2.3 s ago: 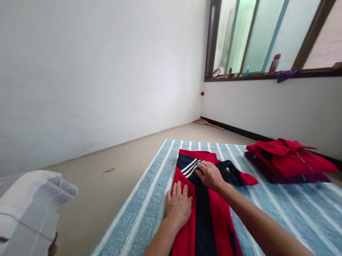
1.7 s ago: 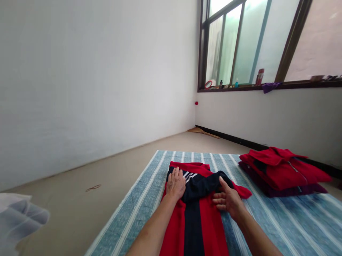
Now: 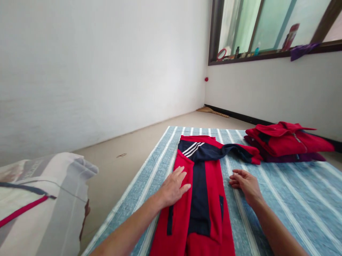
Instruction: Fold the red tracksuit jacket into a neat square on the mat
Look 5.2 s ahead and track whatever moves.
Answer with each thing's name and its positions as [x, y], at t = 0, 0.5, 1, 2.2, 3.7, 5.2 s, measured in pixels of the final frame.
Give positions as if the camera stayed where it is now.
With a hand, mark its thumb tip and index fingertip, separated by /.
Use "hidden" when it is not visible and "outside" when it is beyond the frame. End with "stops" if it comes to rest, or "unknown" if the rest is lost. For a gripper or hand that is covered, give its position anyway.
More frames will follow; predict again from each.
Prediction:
red and navy tracksuit jacket: [199, 183] [199, 183] [199, 183] [203, 189] [202, 187] [200, 188]
left hand: [188, 185]/[188, 174] [195, 237]/[192, 211] [194, 231]/[193, 212] outside outside outside
right hand: [232, 173]/[233, 171] [236, 204]/[235, 198] [237, 211]/[235, 204] outside outside unknown

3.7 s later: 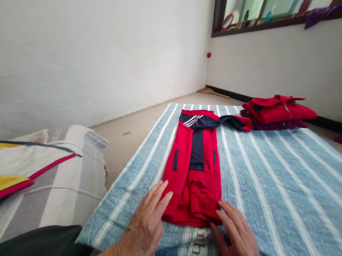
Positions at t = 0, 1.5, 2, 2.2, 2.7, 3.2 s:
left hand: [154, 218]/[175, 196] [195, 217]/[187, 217] [187, 131]/[189, 132] [182, 121]/[182, 121] [190, 118]/[186, 114] [194, 120]/[189, 116]

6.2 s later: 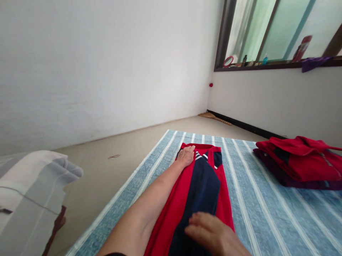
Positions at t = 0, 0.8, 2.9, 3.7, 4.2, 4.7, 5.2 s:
red and navy tracksuit jacket: [199, 199] [198, 208] [206, 218] stops
left hand: [194, 150]/[196, 147] [200, 213]/[200, 193] outside outside/[214, 240] [209, 233]/[203, 203] [207, 223]/[198, 195] [198, 202]/[189, 184]

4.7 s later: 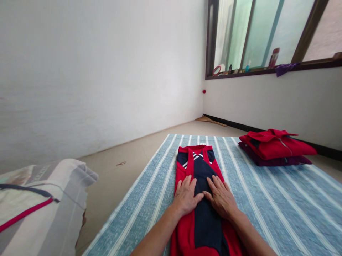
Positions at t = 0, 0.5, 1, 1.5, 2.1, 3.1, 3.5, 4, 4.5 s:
red and navy tracksuit jacket: [202, 198] [202, 198] [202, 198] [202, 198] [202, 198] [204, 200] [205, 204] stops
left hand: [201, 194]/[195, 179] [195, 182]/[188, 172] [196, 182]/[186, 170] [198, 180]/[184, 167] [199, 179]/[186, 166] [203, 224]/[202, 201] [207, 237]/[207, 219] [208, 237]/[208, 220] [210, 242]/[208, 220]
right hand: [203, 192]/[207, 179] [192, 216]/[196, 194] [192, 215]/[196, 194] unknown

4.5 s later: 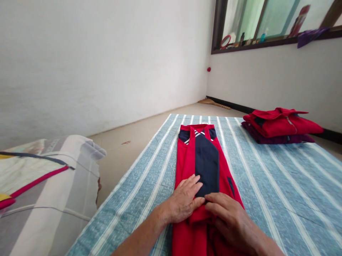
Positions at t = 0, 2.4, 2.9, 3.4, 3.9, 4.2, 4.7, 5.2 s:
red and navy tracksuit jacket: [204, 175] [201, 170] [200, 169] [201, 169] [203, 172] [204, 173] [204, 169] [204, 172]
left hand: [205, 200]/[204, 185] [216, 155]/[209, 145] [209, 148]/[202, 140] [211, 146]/[204, 139] [217, 179]/[214, 163] unknown

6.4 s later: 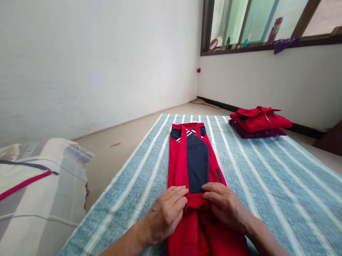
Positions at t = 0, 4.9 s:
red and navy tracksuit jacket: [194, 171] [190, 160]
left hand: [179, 207]/[190, 203] [187, 127]/[189, 127]

